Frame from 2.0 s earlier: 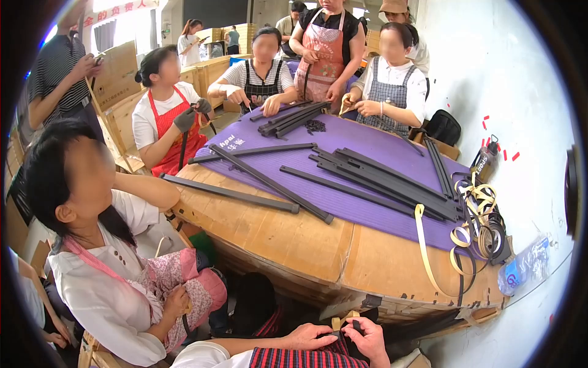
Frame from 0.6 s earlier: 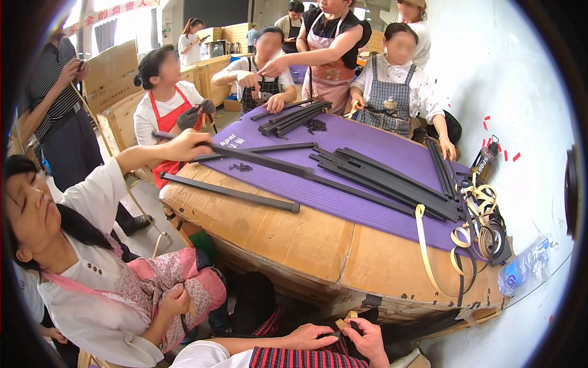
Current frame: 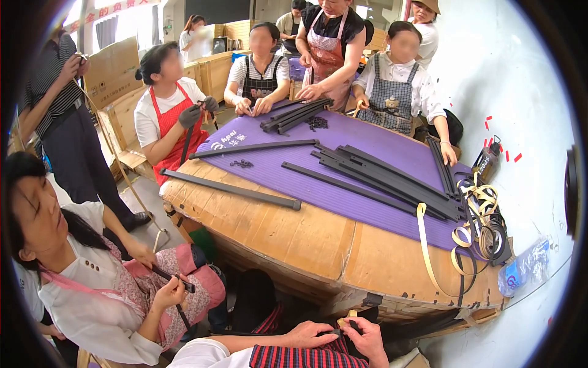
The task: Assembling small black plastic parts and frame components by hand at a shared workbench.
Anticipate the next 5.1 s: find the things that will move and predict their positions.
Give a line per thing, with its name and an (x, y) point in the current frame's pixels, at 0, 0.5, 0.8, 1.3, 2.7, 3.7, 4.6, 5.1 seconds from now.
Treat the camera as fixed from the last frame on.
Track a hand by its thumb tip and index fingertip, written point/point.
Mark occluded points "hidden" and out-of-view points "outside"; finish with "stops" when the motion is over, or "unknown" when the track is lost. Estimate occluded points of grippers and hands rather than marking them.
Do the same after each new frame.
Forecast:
black foam tape strip with yellow backing: (347, 318) (346, 320) (347, 319) (346, 320) (346, 320) (345, 321) (354, 321) (394, 314)
right hand: (345, 328)/(346, 320) (346, 328)/(346, 321) (346, 329)/(347, 322) (345, 329)/(346, 322) (347, 329)/(345, 322) (344, 330)/(343, 322) (357, 322)/(357, 315) (409, 291)/(411, 282)

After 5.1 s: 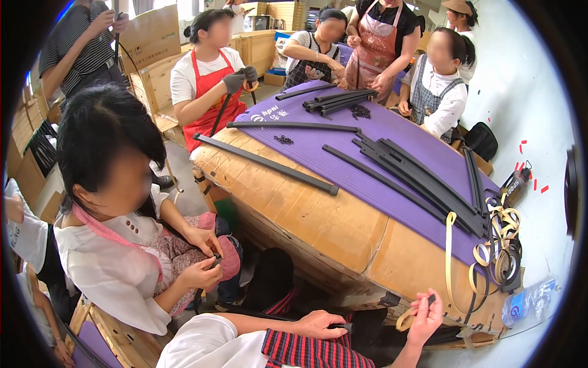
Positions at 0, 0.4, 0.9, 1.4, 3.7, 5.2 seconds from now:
black foam tape strip with yellow backing: (406, 318) (427, 284) (425, 284) (424, 285) (424, 286) hidden
right hand: (425, 299)/(428, 289) (444, 256)/(447, 246) (433, 253)/(434, 246) stops

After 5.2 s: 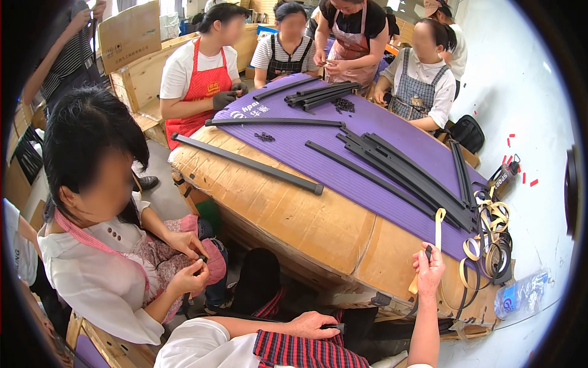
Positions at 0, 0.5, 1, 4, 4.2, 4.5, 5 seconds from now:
black frame tube with taped end: (334, 328) (335, 327) (335, 327) (334, 327) (334, 326) (333, 330) (335, 284)
black foam tape strip with yellow backing: hidden hidden hidden hidden (414, 282) (414, 285) (409, 298)

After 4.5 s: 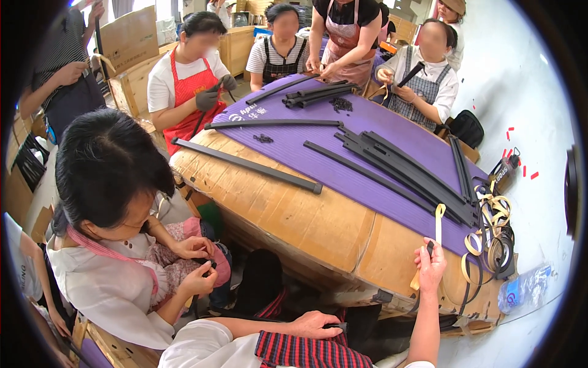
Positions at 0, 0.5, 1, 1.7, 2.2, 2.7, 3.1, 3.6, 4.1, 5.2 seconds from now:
black frame tube with taped end: (336, 327) (337, 280) (341, 290) (342, 298) (356, 315) (347, 300) (350, 308) (353, 316) (354, 329) (357, 313)
black foam tape strip with yellow backing: (416, 280) (411, 293) (410, 320) (423, 313) (370, 325) (361, 320) (358, 326) (365, 332) (360, 346) (411, 324)
left hand: (339, 331)/(338, 326) (334, 285)/(339, 285) (338, 294)/(343, 294) (340, 301)/(343, 301) (359, 326)/(371, 314) (355, 313)/(360, 300) (357, 319)/(359, 304) (357, 326)/(366, 313) (357, 340)/(366, 329) (357, 316)/(361, 313)
right hand: (424, 248)/(425, 240) (426, 267)/(427, 258) (431, 329)/(425, 329) (443, 307)/(433, 309) (366, 334)/(360, 328) (370, 332)/(370, 319) (348, 327)/(355, 306) (353, 339)/(370, 305) (368, 338)/(365, 339) (444, 305)/(431, 313)

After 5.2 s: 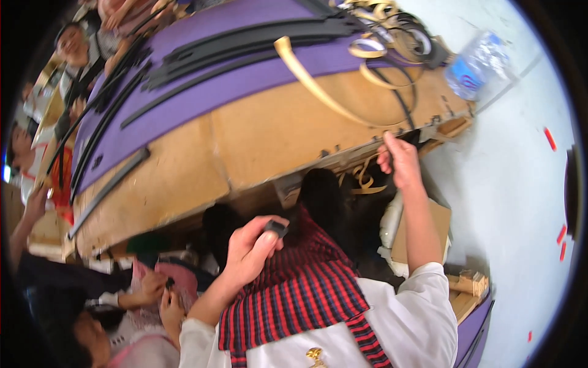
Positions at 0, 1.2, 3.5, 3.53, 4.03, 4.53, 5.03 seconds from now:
black frame tube with taped end: (274, 230) (282, 235) (274, 211) (275, 211) (281, 215) (289, 222) (304, 230)
left hand: (273, 234)/(282, 224) (298, 237)/(281, 212) (283, 216)/(283, 205) (284, 217)/(284, 205) (293, 221)/(293, 213) (300, 226)/(307, 225) (315, 230)/(320, 225)
right hand: (388, 134)/(381, 150) (302, 233)/(292, 207) (288, 209)/(283, 200) (289, 210)/(285, 200) (290, 207)/(296, 202) (302, 219)/(292, 209) (321, 233)/(318, 227)

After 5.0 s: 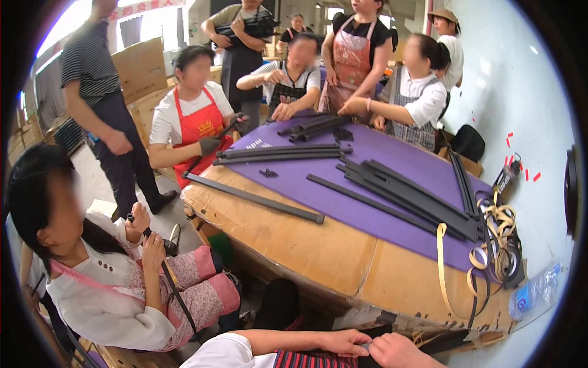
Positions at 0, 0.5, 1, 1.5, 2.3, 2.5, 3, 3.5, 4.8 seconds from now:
black frame tube with taped end: (364, 348) (366, 346) (365, 352) (362, 353) (357, 363) (357, 363) (349, 363) (350, 361) (353, 329)
left hand: (368, 353)/(370, 353) (367, 351)/(370, 350) (367, 360)/(370, 355) (366, 361)/(365, 361) outside outside outside outside/(352, 359) (351, 329)/(350, 332)
right hand: (377, 356)/(379, 351) (377, 351)/(378, 346) (374, 359)/(378, 357) (379, 349)/(376, 350) (368, 357)/(370, 358) (367, 355)/(368, 359) (368, 350)/(368, 353) (374, 345)/(373, 348) (375, 349)/(374, 345)

